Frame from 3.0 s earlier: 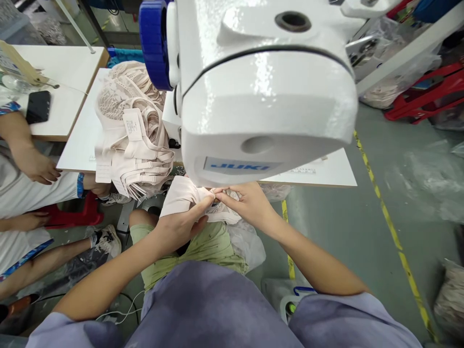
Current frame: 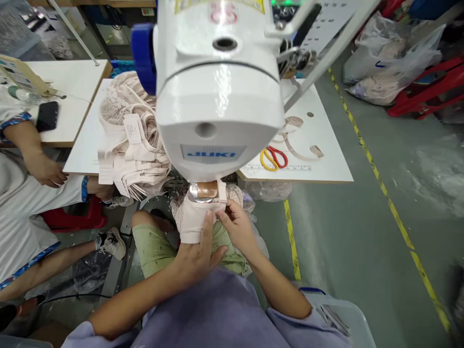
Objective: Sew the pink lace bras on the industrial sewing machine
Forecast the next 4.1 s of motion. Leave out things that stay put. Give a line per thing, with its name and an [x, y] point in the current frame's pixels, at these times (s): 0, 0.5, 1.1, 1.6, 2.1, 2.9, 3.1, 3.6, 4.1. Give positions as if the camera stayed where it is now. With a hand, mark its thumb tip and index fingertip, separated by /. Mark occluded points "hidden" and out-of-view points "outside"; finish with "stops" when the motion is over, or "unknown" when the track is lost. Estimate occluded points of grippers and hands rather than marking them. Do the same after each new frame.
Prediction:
pink lace bra: [203, 213] [209, 219] [195, 214] [200, 210] [198, 213] [189, 216] [189, 214] stops
red and yellow scissors: [273, 157] [273, 157] [273, 157] [273, 157] [266, 169] [204, 244] [208, 248] [199, 247] [195, 245]
left hand: [223, 244]/[214, 217] [205, 252]/[217, 238] [193, 223]/[191, 236] [194, 221]/[192, 234] [190, 218]/[189, 229] [185, 221]/[185, 232] [182, 225]/[182, 232] [175, 218]/[177, 229] [175, 217]/[177, 230]
right hand: [215, 210]/[214, 205] [210, 230]/[210, 237] [199, 223]/[198, 213] [197, 226]/[194, 226] [270, 161]/[272, 156] [212, 248]/[210, 234] [218, 248]/[214, 238] [209, 252]/[206, 234] [202, 245]/[201, 233]

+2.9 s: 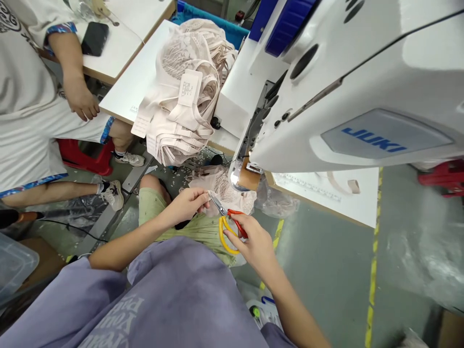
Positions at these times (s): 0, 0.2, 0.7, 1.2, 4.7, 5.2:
pink lace bra: [218, 193] [218, 192] [218, 188] [218, 189] [229, 178] [229, 178]
left hand: [212, 196]/[207, 207] [209, 200]/[205, 205] [209, 189]/[203, 201] [206, 189]/[201, 202] [232, 195]/[239, 172] [232, 195]/[240, 173]

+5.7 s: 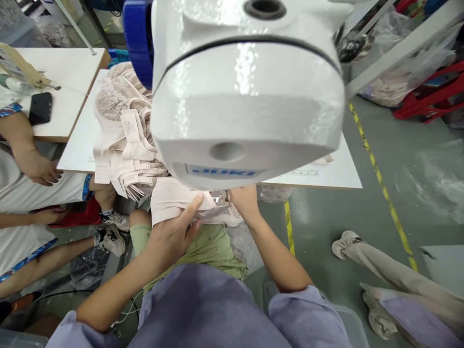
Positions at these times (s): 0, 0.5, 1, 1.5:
pink lace bra: [192, 203] [199, 205] [203, 203] [222, 226]
left hand: [198, 220]/[198, 195] [203, 219]/[205, 194] [208, 219]/[209, 193] [231, 267]/[230, 234]

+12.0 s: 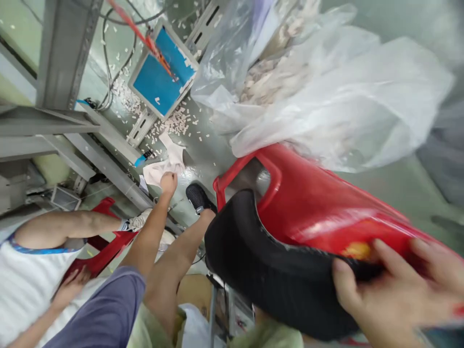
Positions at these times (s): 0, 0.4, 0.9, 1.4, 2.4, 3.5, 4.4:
pink lace bra piece: [165, 162] [153, 212] outside hidden hidden hidden hidden
left hand: [178, 177]/[174, 175] [130, 225]/[135, 225] unknown
right hand: [331, 258]/[376, 234] [329, 244]/[349, 225] [321, 240]/[323, 217] unknown

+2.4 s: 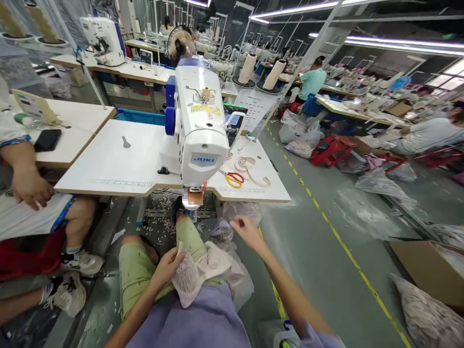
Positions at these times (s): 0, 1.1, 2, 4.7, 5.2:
pink lace bra piece: [199, 271] [204, 249] [216, 243] [195, 211] [195, 212]
left hand: [187, 252]/[185, 258] [199, 234]/[194, 249] [218, 238]/[215, 250] [197, 196]/[189, 211] [192, 202]/[196, 201]

